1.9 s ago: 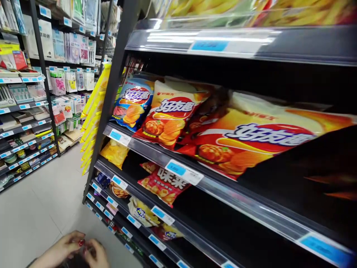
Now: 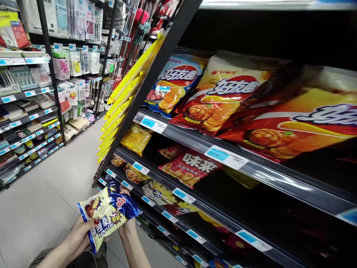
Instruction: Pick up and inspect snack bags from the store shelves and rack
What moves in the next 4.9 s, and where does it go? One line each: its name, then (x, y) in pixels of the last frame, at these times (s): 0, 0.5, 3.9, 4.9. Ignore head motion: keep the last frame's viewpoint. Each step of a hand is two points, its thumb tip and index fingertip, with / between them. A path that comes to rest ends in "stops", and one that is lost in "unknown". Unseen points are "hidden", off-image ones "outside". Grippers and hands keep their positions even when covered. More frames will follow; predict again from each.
blue and cream snack bag: (108, 212) (100, 210) (123, 96) (150, 106)
left hand: (98, 219)/(101, 206) (91, 217)/(92, 201) unknown
right hand: (121, 196)/(118, 192) (127, 205)/(124, 198) (128, 90)/(127, 95) (156, 99)/(155, 103)

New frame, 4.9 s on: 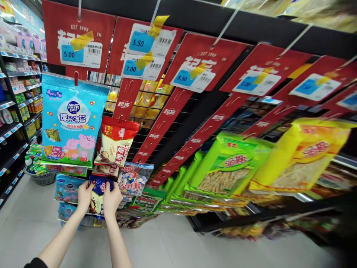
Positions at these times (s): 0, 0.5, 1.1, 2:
right hand: (110, 182)/(108, 183) (106, 177)/(107, 180) stops

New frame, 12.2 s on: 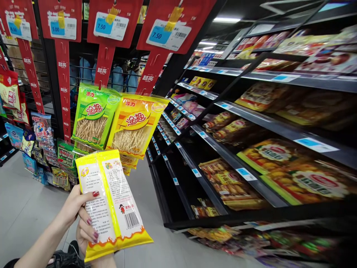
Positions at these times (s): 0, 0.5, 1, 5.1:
yellow fish strip snack bag: (112, 203) (117, 204) (103, 199) hidden
left hand: (99, 194)/(102, 187) (98, 198)/(96, 184) (89, 207)/(92, 188) unknown

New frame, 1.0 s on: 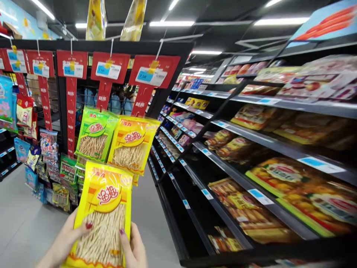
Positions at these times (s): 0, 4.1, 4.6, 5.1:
yellow fish strip snack bag: (104, 216) hidden hidden (91, 218)
yellow fish strip snack bag: (132, 144) (133, 147) (144, 135) (127, 196)
right hand: (121, 229)/(119, 225) (149, 145)/(149, 152) (168, 135)/(165, 142) (149, 186)/(147, 193)

